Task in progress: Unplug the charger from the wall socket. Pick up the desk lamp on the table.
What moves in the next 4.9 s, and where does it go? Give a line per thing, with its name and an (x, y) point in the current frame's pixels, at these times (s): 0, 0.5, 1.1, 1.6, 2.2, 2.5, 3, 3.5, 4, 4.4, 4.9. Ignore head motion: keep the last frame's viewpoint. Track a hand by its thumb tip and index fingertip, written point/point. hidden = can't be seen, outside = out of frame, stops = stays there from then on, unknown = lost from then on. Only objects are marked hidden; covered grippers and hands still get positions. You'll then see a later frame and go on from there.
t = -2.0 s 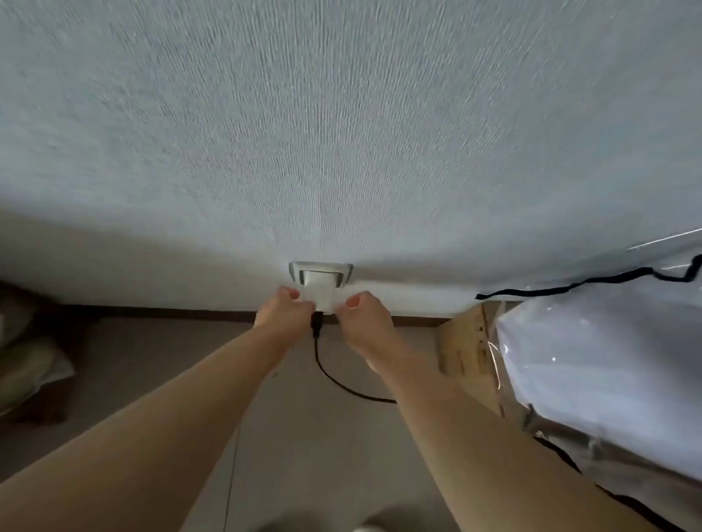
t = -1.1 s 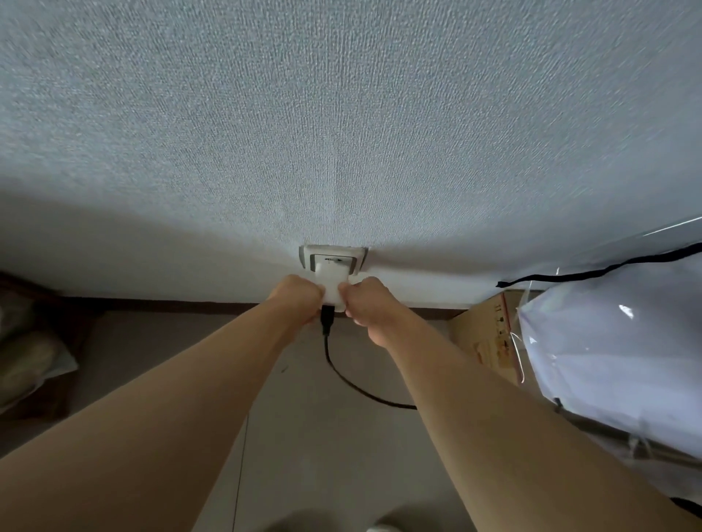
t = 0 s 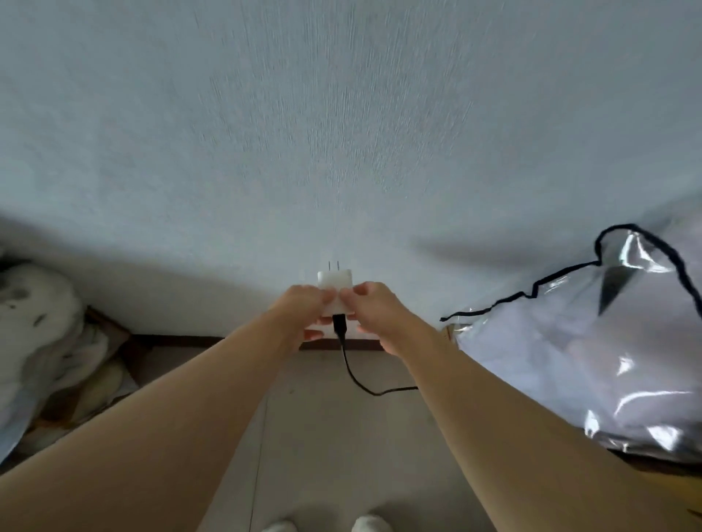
white charger plug: (335, 289) (341, 133) hidden hidden hidden hidden hidden hidden hidden hidden hidden
black lamp cable: (364, 388) (419, 342) hidden hidden hidden hidden hidden hidden hidden hidden hidden
left hand: (333, 290)/(336, 297) (330, 128)/(344, 150) unknown
right hand: (341, 288)/(340, 297) (372, 233)/(357, 231) unknown

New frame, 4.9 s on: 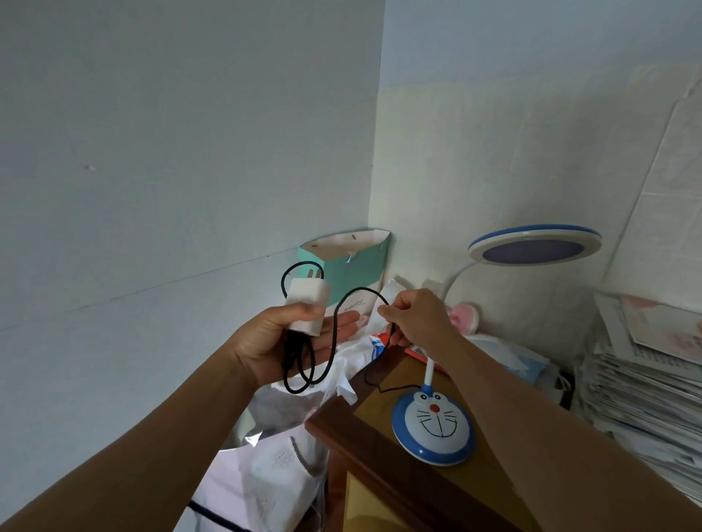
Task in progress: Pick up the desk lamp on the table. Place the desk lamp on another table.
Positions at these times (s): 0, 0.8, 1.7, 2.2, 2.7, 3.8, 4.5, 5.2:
white charger plug: (307, 304) (352, 357) (375, 341) (377, 338) (376, 333) (512, 462) hidden hidden
blue and white Doraemon desk lamp: (433, 421) (433, 421) (433, 421) (439, 406) (435, 414) outside hidden hidden
black lamp cable: (332, 346) (353, 313) (368, 312) (360, 311) (359, 308) (483, 395) hidden hidden
left hand: (334, 318)/(337, 306) (372, 382)/(360, 364) (397, 350)/(389, 341) (401, 343)/(389, 340) (396, 337)/(384, 336) (558, 504)/(534, 484) unknown
right hand: (379, 307)/(387, 317) (381, 276)/(375, 278) (424, 301)/(417, 291) (431, 318)/(431, 326) (426, 322)/(430, 321) (674, 506)/(693, 519) unknown

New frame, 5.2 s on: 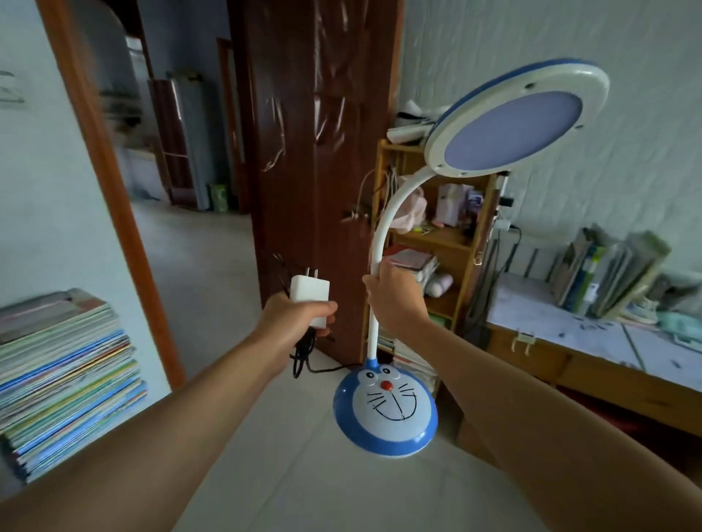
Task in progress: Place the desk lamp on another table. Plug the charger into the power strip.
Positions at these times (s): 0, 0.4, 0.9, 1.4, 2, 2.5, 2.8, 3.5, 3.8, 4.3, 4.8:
white charger plug: (309, 298) (411, 267) (482, 248) (532, 238) (526, 234) (519, 243) (519, 249) (522, 256) (519, 254) (522, 252) (519, 227)
blue and white Doraemon desk lamp: (386, 405) (461, 370) (516, 333) (570, 299) (550, 277) (542, 271) (540, 273) stops
black lamp cable: (302, 351) (403, 307) (470, 277) (520, 221) (520, 218) (515, 229) (512, 235) (513, 240) (512, 238) (517, 234) (530, 224)
left hand: (335, 304)/(322, 297) (432, 276)/(423, 274) (500, 253)/(489, 250) (546, 242)/(539, 241) (536, 240)/(530, 237) (530, 246)/(519, 244) (529, 252)/(517, 248) (531, 260)/(521, 253) (529, 258)/(515, 252) (531, 257)/(522, 249) (527, 233)/(519, 224)
right hand: (367, 273)/(375, 277) (466, 266)/(466, 269) (529, 245)/(530, 255) (569, 233)/(573, 242) (553, 232)/(554, 238) (541, 237)/(543, 241) (535, 242)/(533, 246) (529, 249)/(528, 253) (530, 250)/(530, 254) (532, 235)/(527, 237) (539, 237)/(536, 238)

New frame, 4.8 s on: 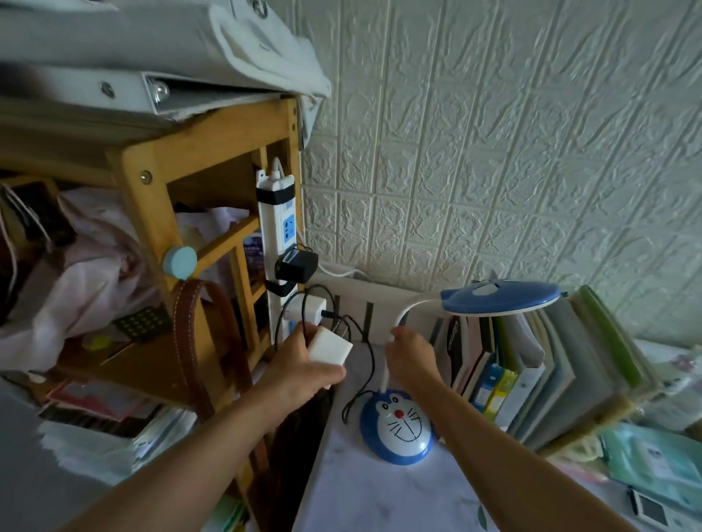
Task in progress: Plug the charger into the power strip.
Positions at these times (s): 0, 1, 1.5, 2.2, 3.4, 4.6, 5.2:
white charger plug: (328, 351) (323, 308) (306, 286) (326, 256) (314, 237) (306, 235) (306, 234)
black lamp cable: (356, 340) (354, 282) (371, 284) (359, 356) (382, 333) (377, 335) (377, 336)
left hand: (347, 370)/(330, 342) (347, 333)/(337, 303) (340, 292)/(322, 268) (302, 242)/(302, 240) (296, 276)/(299, 259) (301, 265)/(299, 245) (313, 262)/(300, 231)
right hand: (392, 341)/(389, 334) (344, 239)/(330, 258) (399, 272)/(395, 293) (325, 264)/(330, 271) (318, 233)/(322, 219) (307, 235)/(314, 217) (310, 247)/(324, 215)

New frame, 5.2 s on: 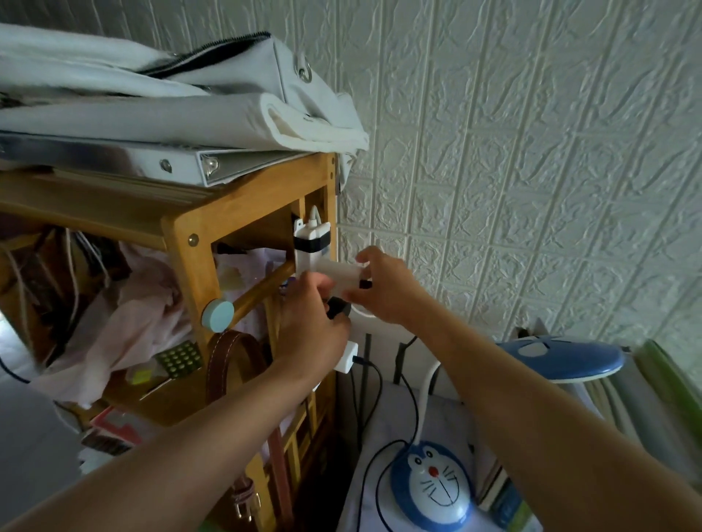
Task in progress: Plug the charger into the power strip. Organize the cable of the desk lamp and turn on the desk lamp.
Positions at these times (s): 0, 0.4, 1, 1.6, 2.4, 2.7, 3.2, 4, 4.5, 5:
black lamp cable: (411, 395) (412, 394) (413, 393) (405, 451) outside outside outside (344, 464) (351, 462) (363, 431)
left hand: (346, 310)/(333, 277) (346, 300)/(364, 271) (355, 302)/(359, 271) (347, 326)/(364, 282) (382, 496)/(401, 458) (377, 531)/(404, 494) outside/(376, 522) outside/(306, 527) outside/(330, 513) (317, 520)/(336, 485)
right hand: (343, 292)/(357, 259) (383, 291)/(382, 288) (383, 288)/(379, 288) (394, 358)/(420, 310) (409, 479)/(429, 438) (413, 517)/(417, 502) (378, 452)/(377, 467) (340, 468)/(336, 469) (350, 462)/(355, 465) (368, 431)/(361, 430)

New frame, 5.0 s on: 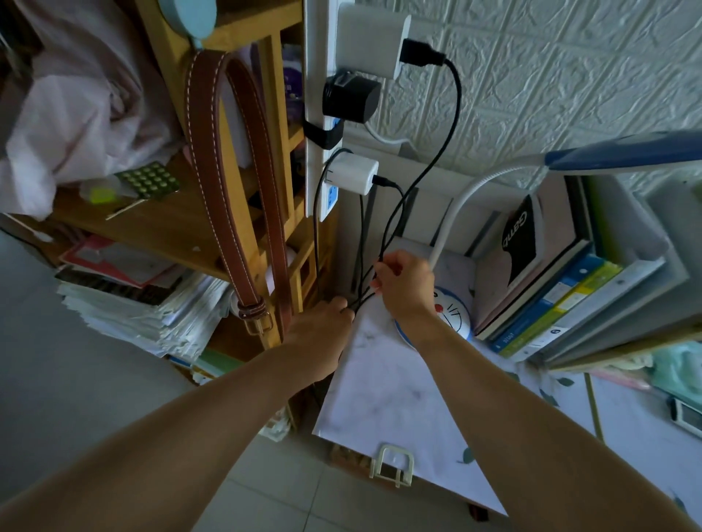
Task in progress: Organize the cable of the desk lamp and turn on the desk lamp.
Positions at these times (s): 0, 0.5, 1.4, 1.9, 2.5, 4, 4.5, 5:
black lamp cable: (378, 263) (382, 277) (394, 245) stops
left hand: (329, 342)/(347, 314) (358, 332)/(376, 289) (417, 349)/(425, 297) (415, 345)/(421, 298) (407, 338)/(417, 294) (417, 357)/(418, 297) stops
right hand: (383, 263)/(375, 263) (399, 294)/(411, 261) (436, 357)/(465, 300) (427, 349)/(457, 304) (423, 340)/(445, 298) (417, 359)/(448, 303) (406, 350)/(428, 294) (415, 354)/(424, 298)

